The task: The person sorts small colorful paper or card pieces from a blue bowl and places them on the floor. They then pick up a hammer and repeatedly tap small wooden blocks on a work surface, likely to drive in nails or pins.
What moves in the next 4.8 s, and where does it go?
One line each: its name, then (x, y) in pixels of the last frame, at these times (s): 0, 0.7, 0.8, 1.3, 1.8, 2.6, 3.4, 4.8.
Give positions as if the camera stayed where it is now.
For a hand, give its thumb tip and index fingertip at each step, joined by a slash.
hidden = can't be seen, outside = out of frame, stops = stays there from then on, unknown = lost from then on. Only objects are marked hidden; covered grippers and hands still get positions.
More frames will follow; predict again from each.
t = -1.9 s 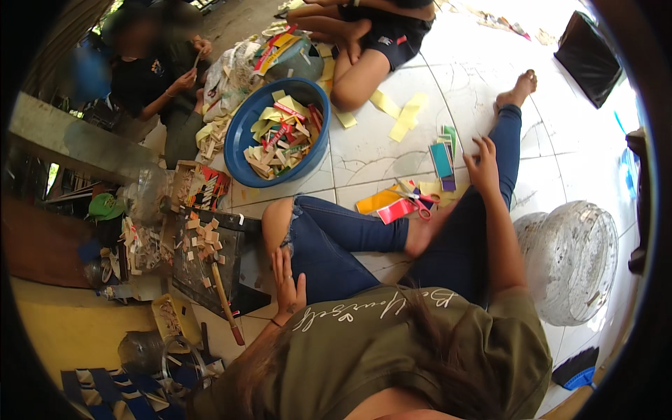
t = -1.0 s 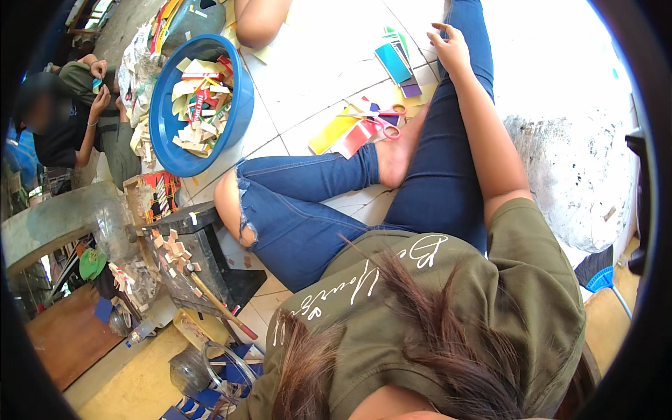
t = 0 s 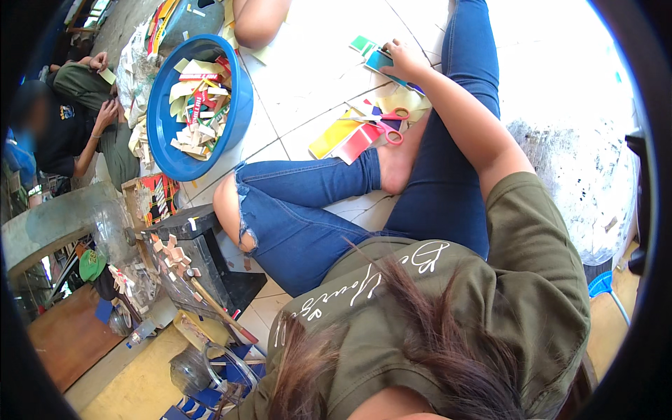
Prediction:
pale yellow backing papers: (401, 102) (393, 109) (396, 109) (400, 110) (410, 103) (470, 114) hidden (324, 45)
left hand: (313, 312)/(305, 294) (320, 322)/(319, 306) (321, 324)/(322, 309) (315, 324)/(325, 316) (310, 308)/(320, 306) (307, 302)/(319, 301) (316, 303)/(325, 300) (287, 263)/(261, 255)
right hand: (383, 67)/(386, 46) (393, 103)/(384, 100) (394, 101)/(387, 98) (409, 108)/(405, 98) (403, 71)/(396, 68) (497, 87)/(494, 81) (406, 29)/(409, 42) (335, 10)/(324, 37)

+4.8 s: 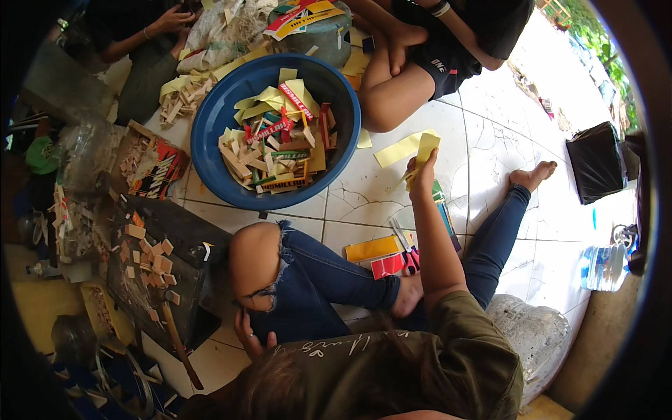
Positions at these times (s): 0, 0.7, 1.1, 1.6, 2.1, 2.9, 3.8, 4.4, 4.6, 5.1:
pale yellow backing papers: (414, 171) (406, 150) (394, 166) (404, 198) (418, 245) (400, 330) (374, 271) (387, 280) (378, 284) (363, 269)
pale yellow paper strip: (397, 151) (411, 138) (387, 169) hidden hidden hidden hidden hidden hidden hidden
short pale yellow paper piece: (364, 139) (364, 139) (364, 139) (364, 140) (386, 225) hidden hidden hidden hidden hidden
left hand: (273, 333)/(246, 311) (272, 332)/(246, 310) (273, 333)/(246, 311) (272, 332)/(245, 311) (289, 331)/(254, 311) (397, 313)/(398, 271) (373, 267)/(379, 251) (358, 248)/(389, 240) (361, 254)/(401, 253) (356, 251)/(368, 246)
right hand: (437, 147)/(411, 158) (403, 151)/(407, 145) (401, 155)/(394, 149) (360, 155)/(362, 149) (427, 226)/(422, 210) (410, 308)/(394, 292) (360, 308)/(385, 259) (406, 274)/(391, 287) (400, 258)/(388, 281) (364, 269)/(365, 247)

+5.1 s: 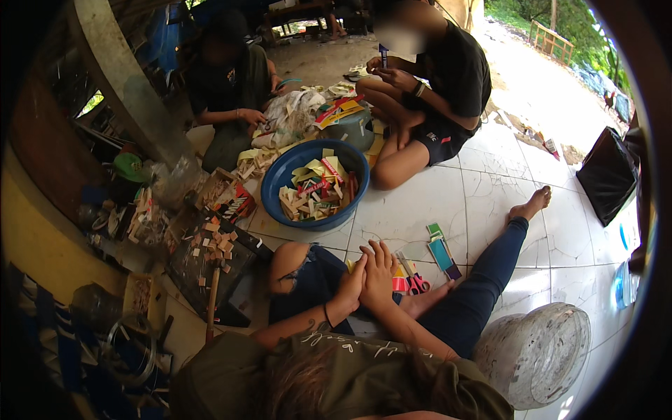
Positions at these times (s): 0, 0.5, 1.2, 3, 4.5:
left hand: (359, 255)/(371, 258) (355, 247)/(366, 239) (380, 257)/(376, 243) (361, 267)/(350, 245) (365, 263)/(370, 258)
right hand: (362, 265)/(364, 248) (376, 255)/(361, 253) (386, 250)/(373, 264) (364, 268)/(353, 269) (381, 258)/(365, 260)

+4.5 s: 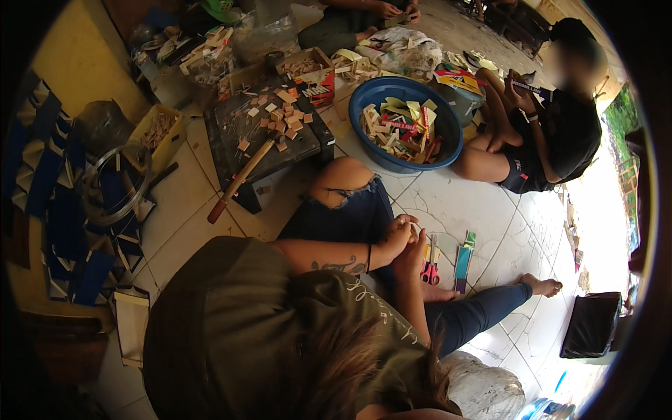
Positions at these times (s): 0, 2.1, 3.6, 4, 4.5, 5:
teal, green and purple sticker strips: (463, 261) (463, 261) (463, 258) (460, 264) (441, 223) (405, 214)
left hand: (409, 224)/(415, 223) (389, 180)/(395, 166) (391, 180)/(397, 166) (392, 180)/(397, 165) (419, 210)/(417, 196) (409, 206)/(419, 211)

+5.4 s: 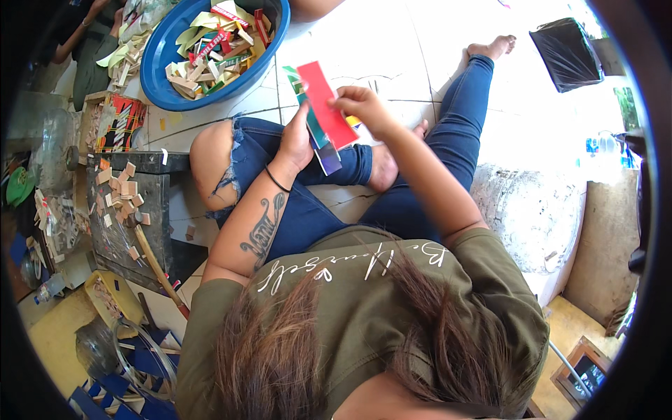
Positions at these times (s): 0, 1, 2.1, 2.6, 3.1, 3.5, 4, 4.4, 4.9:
teal, green and purple sticker strips: (316, 128) (309, 138) (308, 140) (308, 140) (307, 138) (289, 127) (297, 136) (299, 136) (296, 130)
red sticker strip: (327, 104) (306, 118) (308, 119) (310, 119) (312, 117) (292, 110) (305, 116) (306, 115) (310, 119)
orange-yellow sticker strip: (352, 120) (352, 120) (352, 120) (352, 120) (352, 120) (352, 120) (344, 116) (346, 96) (290, 117)
pink-handled scissors: (389, 114) (404, 98) (411, 102) stops
small dark blue sticker piece: hidden (382, 125) (382, 125) (383, 131) (346, 119) (304, 121) (307, 130) (309, 132) hidden
left hand: (303, 99)/(323, 96) (298, 102)/(321, 105) (299, 100)/(322, 104) (300, 100)/(323, 104) (302, 94)/(323, 100) (287, 100)/(298, 89) (303, 110)/(317, 96) (305, 97)/(317, 98) (309, 104)/(323, 93)
right hand: (329, 102)/(330, 106) (398, 105)/(413, 97) (382, 123)/(391, 106) (374, 121)/(391, 111) (345, 99)/(340, 87) (350, 114)/(341, 91) (363, 129)/(368, 114) (358, 105)/(351, 101) (321, 121)/(328, 112)

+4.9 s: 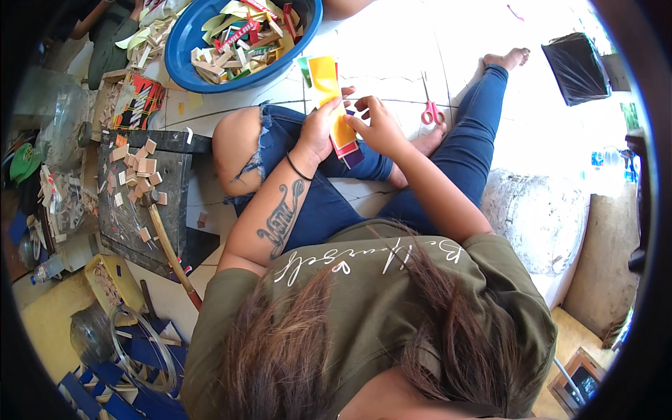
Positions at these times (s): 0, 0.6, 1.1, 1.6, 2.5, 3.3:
teal, green and purple sticker strips: (332, 118) (351, 86) (343, 70) (343, 60) stops
red sticker strip: (334, 113) hidden hidden (339, 51) stops
orange-yellow sticker strip: (333, 102) (352, 72) (342, 61) (322, 54) stops
left hand: (337, 98)/(350, 88) (338, 97)/(330, 90) (350, 103)/(346, 95) (353, 98)/(350, 92) (223, 284)/(207, 285) (226, 314)/(212, 321)
right hand: (347, 115)/(353, 107) (364, 88)/(363, 89) (353, 78)/(359, 71) (379, 91)/(386, 84) (385, 110)/(382, 99) (400, 112)/(393, 99)

